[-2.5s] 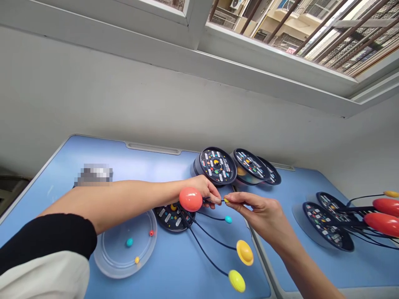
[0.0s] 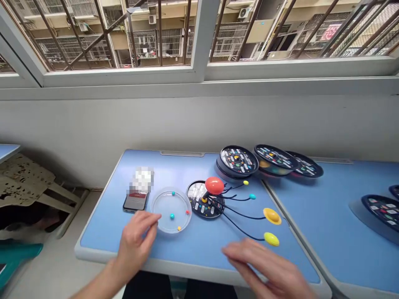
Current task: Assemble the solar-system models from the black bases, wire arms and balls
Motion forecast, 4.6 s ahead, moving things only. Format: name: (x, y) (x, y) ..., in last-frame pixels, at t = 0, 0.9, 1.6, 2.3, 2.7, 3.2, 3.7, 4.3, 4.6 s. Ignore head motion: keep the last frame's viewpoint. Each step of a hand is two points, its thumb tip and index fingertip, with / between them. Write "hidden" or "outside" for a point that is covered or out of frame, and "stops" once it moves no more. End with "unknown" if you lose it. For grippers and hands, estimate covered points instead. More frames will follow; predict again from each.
teal ball: (172, 217) (208, 234) (234, 242) (235, 245) (273, 255) (247, 192) (240, 194) (240, 187) (247, 182)
left hand: (155, 221)/(165, 215) (159, 232)/(164, 224) (162, 234)/(166, 224) (162, 234)/(166, 225) (169, 248)/(177, 240) (231, 217)/(236, 211) (233, 201)/(231, 190) (232, 197)/(235, 193) (232, 198)/(233, 189)

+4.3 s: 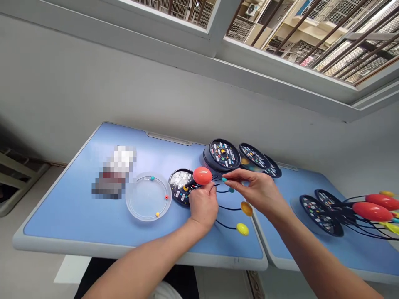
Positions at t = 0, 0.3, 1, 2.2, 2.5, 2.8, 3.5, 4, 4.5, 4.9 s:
teal ball: (224, 179) (232, 175) (220, 184) (217, 186) (216, 185) (217, 181) stops
left hand: (213, 188)/(216, 184) (213, 188)/(213, 180) (213, 187)/(219, 188) (213, 189)/(220, 196) (212, 188)/(221, 194) (211, 187)/(216, 180) (173, 253)/(184, 255) (130, 239)/(143, 229) (134, 221)/(146, 216) (136, 223)/(148, 218)
right hand: (224, 180)/(223, 179) (230, 176)/(229, 175) (222, 185)/(220, 185) (220, 187)/(217, 189) (219, 185)/(217, 189) (220, 182)/(214, 178) (232, 179)/(227, 178) (178, 198)/(176, 211) (166, 203)/(158, 198) (166, 194)/(163, 197)

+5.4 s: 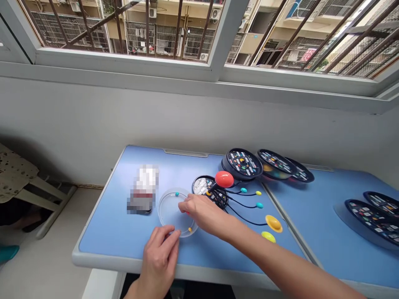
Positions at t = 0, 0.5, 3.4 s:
right hand: (193, 212)/(187, 216) (209, 243)/(210, 257) (207, 236)/(211, 235)

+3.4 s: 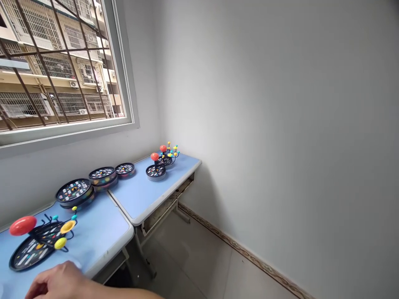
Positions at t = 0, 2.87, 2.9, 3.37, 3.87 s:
right hand: outside (99, 188)/(111, 196) (87, 204)/(99, 211) outside outside

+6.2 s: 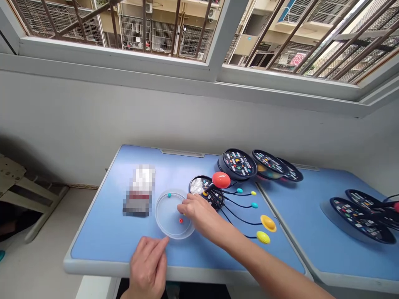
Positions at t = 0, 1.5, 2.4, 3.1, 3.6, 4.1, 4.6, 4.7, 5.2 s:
small red ball: (181, 221) (189, 220) (255, 179) (248, 182) (237, 180) (243, 176) (249, 184) stops
left hand: (160, 248)/(172, 238) (162, 248)/(174, 239) (221, 211)/(220, 196) (229, 200)/(230, 198) (229, 200)/(226, 185) (233, 200)/(228, 183) (237, 193)/(239, 188) (236, 193)/(239, 188) (237, 193)/(235, 188)
right hand: (190, 212)/(189, 221) (192, 222)/(189, 226) (259, 180)/(254, 177) (250, 179)/(247, 178) (240, 177)/(238, 176) (248, 175)/(244, 177) (252, 185)/(246, 186) (253, 185)/(246, 186) (255, 184)/(249, 184)

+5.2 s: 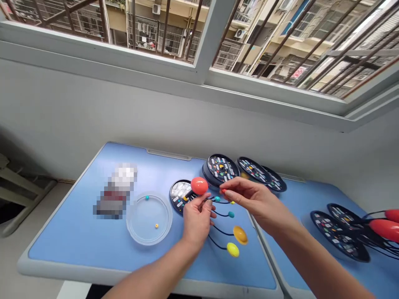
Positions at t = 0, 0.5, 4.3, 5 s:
small red ball: (223, 190) hidden hidden (212, 195)
right hand: (224, 192)/(221, 191) (141, 215)/(140, 205) (194, 200)/(194, 204) (213, 196)/(214, 196)

